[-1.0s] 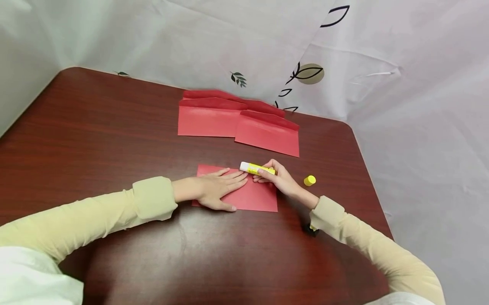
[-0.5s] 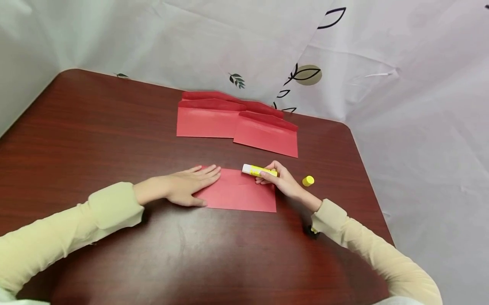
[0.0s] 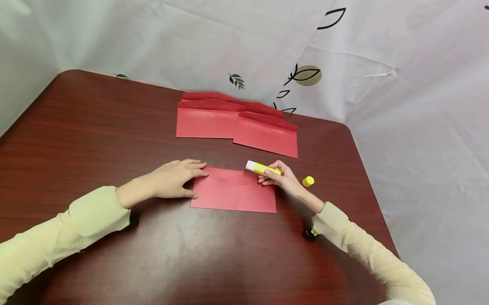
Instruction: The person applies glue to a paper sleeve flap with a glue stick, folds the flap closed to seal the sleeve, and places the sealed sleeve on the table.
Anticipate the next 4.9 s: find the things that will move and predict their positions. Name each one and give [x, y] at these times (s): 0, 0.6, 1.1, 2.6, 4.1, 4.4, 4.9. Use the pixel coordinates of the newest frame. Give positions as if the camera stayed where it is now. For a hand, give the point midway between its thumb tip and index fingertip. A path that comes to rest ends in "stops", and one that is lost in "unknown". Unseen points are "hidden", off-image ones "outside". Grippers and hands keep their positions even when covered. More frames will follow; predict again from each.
yellow and white glue stick: [264, 169] [270, 167] [277, 169] [286, 182] [272, 185] stops
red paper sleeve: [235, 190] [229, 186] [201, 174] [98, 173] stops
left hand: [198, 186] [195, 180] [161, 156] [35, 155] [237, 124] [241, 128] [241, 131]
right hand: [262, 170] [270, 169] [278, 170] [287, 185] [272, 187] stops

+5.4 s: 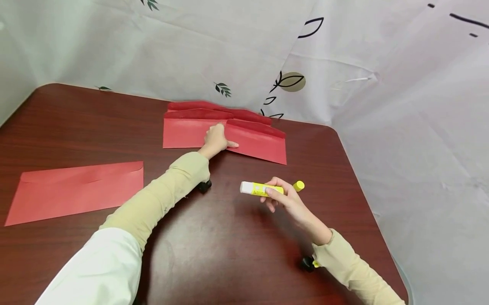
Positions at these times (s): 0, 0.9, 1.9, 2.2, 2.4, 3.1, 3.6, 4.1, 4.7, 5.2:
yellow and white glue stick: [262, 190] [270, 184] [279, 176] [278, 178] [276, 179] [266, 182] [264, 181] [262, 179] [249, 177] [232, 176]
red paper sleeve: [255, 142] [252, 140] [221, 188] [222, 196] stops
left hand: [228, 137] [223, 126] [179, 182] [178, 195] [177, 197] [201, 229] [200, 226] stops
right hand: [262, 193] [271, 186] [281, 172] [281, 175] [280, 176] [262, 179] [260, 178] [257, 176] [244, 176] [225, 176]

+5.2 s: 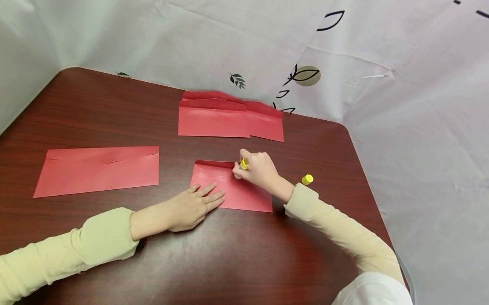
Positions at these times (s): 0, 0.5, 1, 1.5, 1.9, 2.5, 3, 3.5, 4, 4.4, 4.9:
yellow and white glue stick: [244, 165] [222, 163] [202, 161] [200, 161] [210, 163] [234, 166] [253, 169] [269, 171] [278, 172] [282, 169] [265, 151]
right hand: [237, 165] [215, 162] [194, 159] [191, 161] [202, 163] [226, 167] [246, 170] [263, 172] [271, 171] [277, 166] [262, 152]

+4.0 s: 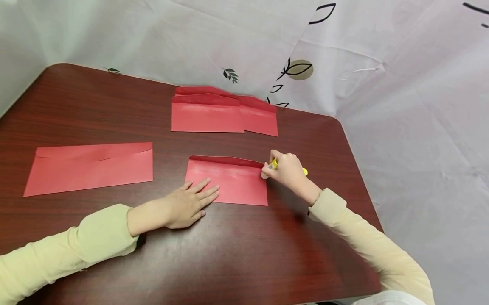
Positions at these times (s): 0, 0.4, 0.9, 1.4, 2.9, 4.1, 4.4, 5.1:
yellow and white glue stick: [273, 166] [277, 163] [260, 145] [245, 142] [237, 159] [237, 162] [241, 163] [252, 163]
left hand: [209, 205] [209, 202] [213, 181] [221, 167] [224, 187] [217, 184] [212, 184] [198, 182]
right hand: [266, 165] [272, 160] [256, 146] [241, 142] [233, 161] [234, 165] [237, 166] [248, 166]

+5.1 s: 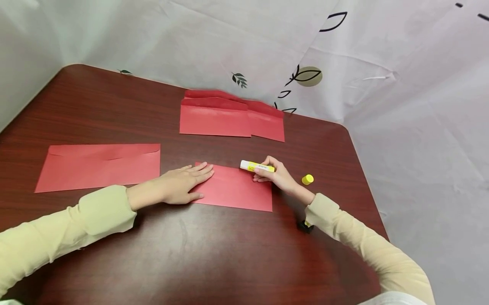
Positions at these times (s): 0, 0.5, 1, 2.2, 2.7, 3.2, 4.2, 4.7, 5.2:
yellow and white glue stick: [258, 168] [262, 167] [266, 166] [278, 168] [281, 173] [280, 177] [270, 182] [268, 188] [271, 190]
red paper sleeve: [232, 187] [232, 187] [231, 187] [170, 153] [120, 152] [123, 155] [131, 162] stops
left hand: [204, 185] [198, 184] [196, 174] [117, 135] [64, 130] unknown
right hand: [254, 170] [259, 170] [264, 167] [276, 172] [279, 176] [278, 180] [269, 186] [266, 193] [269, 195]

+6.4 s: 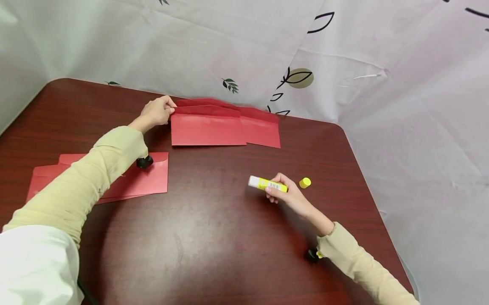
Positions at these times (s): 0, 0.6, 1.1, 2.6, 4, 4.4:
yellow and white glue stick: [268, 186] [262, 145] [269, 150] [268, 168] [227, 170] [211, 165]
red paper sleeve: [122, 180] [122, 180] [117, 186] [109, 181] stops
red paper sleeve: [208, 127] [206, 129] [213, 138] [231, 191] stops
left hand: [169, 107] [167, 106] [171, 113] [194, 167] [221, 220] [221, 216]
right hand: [265, 189] [261, 148] [266, 153] [264, 170] [218, 169] [201, 166]

